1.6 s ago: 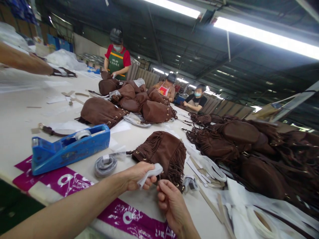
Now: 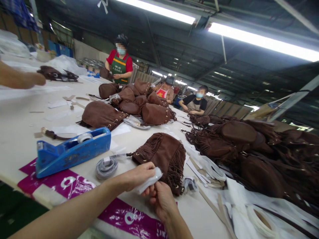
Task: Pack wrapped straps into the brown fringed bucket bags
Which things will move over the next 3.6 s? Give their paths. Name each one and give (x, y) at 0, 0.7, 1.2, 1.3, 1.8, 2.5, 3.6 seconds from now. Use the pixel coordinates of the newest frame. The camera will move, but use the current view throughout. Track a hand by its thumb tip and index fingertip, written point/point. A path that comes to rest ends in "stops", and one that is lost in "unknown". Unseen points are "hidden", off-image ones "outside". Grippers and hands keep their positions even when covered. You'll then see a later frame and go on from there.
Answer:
brown fringed bucket bag: (162, 159) (162, 161) (164, 165) (167, 167) stops
left hand: (160, 172)/(157, 176) (151, 177)/(149, 176) (151, 181)/(150, 184) (149, 172)/(153, 171) (153, 189)/(163, 180) (144, 168)/(148, 172) (143, 169)/(147, 169)
right hand: (150, 181)/(152, 186) (144, 177)/(150, 185) (178, 200)/(173, 196) (189, 197)/(184, 193) (177, 203)/(164, 187) (178, 192)/(173, 191) (181, 187)/(179, 186)

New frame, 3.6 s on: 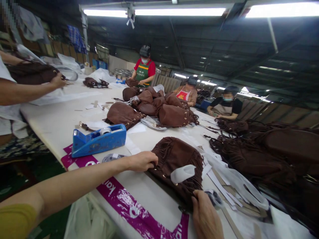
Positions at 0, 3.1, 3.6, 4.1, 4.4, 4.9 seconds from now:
brown fringed bucket bag: (178, 168) hidden hidden (125, 113) stops
brown fringed bucket bag: (124, 116) (169, 98) (177, 111) (171, 111) (172, 143) (173, 156)
long strap in white wrapping: (153, 124) (179, 111) (182, 123) (194, 135) (264, 178) (212, 203)
left hand: (152, 167)/(156, 169) (178, 66)/(180, 64) (179, 83)/(186, 82) (156, 91)/(162, 92) (166, 123)/(170, 124) (197, 184)/(194, 196)

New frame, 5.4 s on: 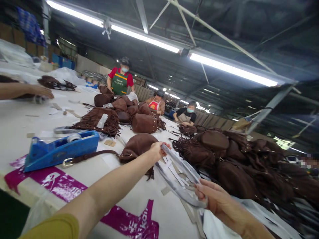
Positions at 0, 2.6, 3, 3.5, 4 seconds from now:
brown fringed bucket bag: (141, 151) (156, 161) (158, 161) (134, 140) (133, 144)
long strap in white wrapping: (180, 179) (178, 213) (182, 238) outside hidden
left hand: (165, 141)/(169, 144) (178, 181)/(183, 194) (185, 188)/(187, 196) (162, 142)/(163, 145) (183, 186)/(181, 181)
right hand: (194, 186)/(199, 190) (180, 196)/(172, 209) (179, 196)/(176, 208) unknown

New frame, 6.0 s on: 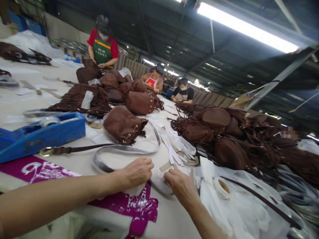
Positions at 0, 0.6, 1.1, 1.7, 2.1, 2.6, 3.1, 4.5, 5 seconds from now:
long strap in white wrapping: (122, 163) (132, 158) (131, 162) (129, 164) (128, 164) (133, 162) (134, 164) (132, 168) (132, 169)
left hand: (149, 177)/(146, 179) (156, 167)/(158, 170) (155, 186)/(154, 188) (159, 201)/(155, 197) (157, 193)/(159, 193) (160, 206)/(166, 193) (162, 203)/(160, 198) (159, 201)/(161, 196) (161, 197)/(163, 196)
right hand: (168, 180)/(165, 184) (160, 192)/(163, 201) (163, 194)/(165, 203) (169, 190)/(165, 195) (170, 196)/(164, 194) (166, 198)/(165, 211) (167, 202)/(157, 194) (171, 203)/(166, 210) (171, 206)/(164, 206)

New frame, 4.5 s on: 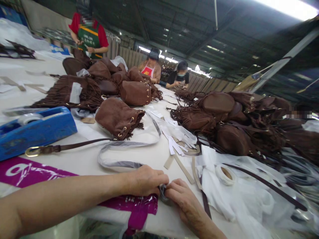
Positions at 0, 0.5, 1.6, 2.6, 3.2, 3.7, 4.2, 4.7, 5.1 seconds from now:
long strap in white wrapping: (129, 163) (129, 163) (132, 153) (140, 160) (145, 163) (147, 162) (147, 163) (149, 166) (150, 166)
left hand: (158, 193)/(161, 189) (161, 190)/(162, 188) (160, 192)/(159, 191) (158, 199)/(162, 193) (159, 198)/(161, 195) (162, 194)/(165, 193) (163, 196)/(163, 196) (161, 199)/(163, 197) (162, 199)/(163, 197)
right hand: (170, 195)/(165, 202) (171, 197)/(164, 198) (170, 195)/(167, 201) (170, 198)/(165, 199) (170, 197)/(168, 202) (175, 195)/(167, 194) (174, 200)/(168, 200) stops

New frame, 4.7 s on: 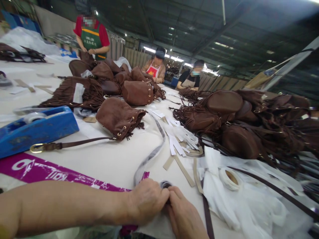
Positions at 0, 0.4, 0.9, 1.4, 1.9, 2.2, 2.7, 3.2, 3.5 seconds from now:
long strap in white wrapping: (147, 166) (149, 166) (151, 167) (150, 171) (156, 180) (159, 184) (159, 182) (160, 177) (157, 181)
left hand: (158, 200)/(160, 198) (159, 200)/(160, 197) (161, 197)/(162, 196) (163, 194)/(161, 193) (153, 197)/(154, 194) (152, 189)/(155, 187) (157, 198)/(159, 196) (155, 191)/(155, 188) (150, 191)/(152, 185)
right hand: (172, 202)/(164, 200) (171, 203)/(164, 200) (173, 200)/(165, 197) (173, 199)/(163, 191) (165, 198)/(157, 197) (169, 201)/(160, 196) (166, 195)/(157, 194) (165, 196)/(156, 190) (165, 192)/(155, 190)

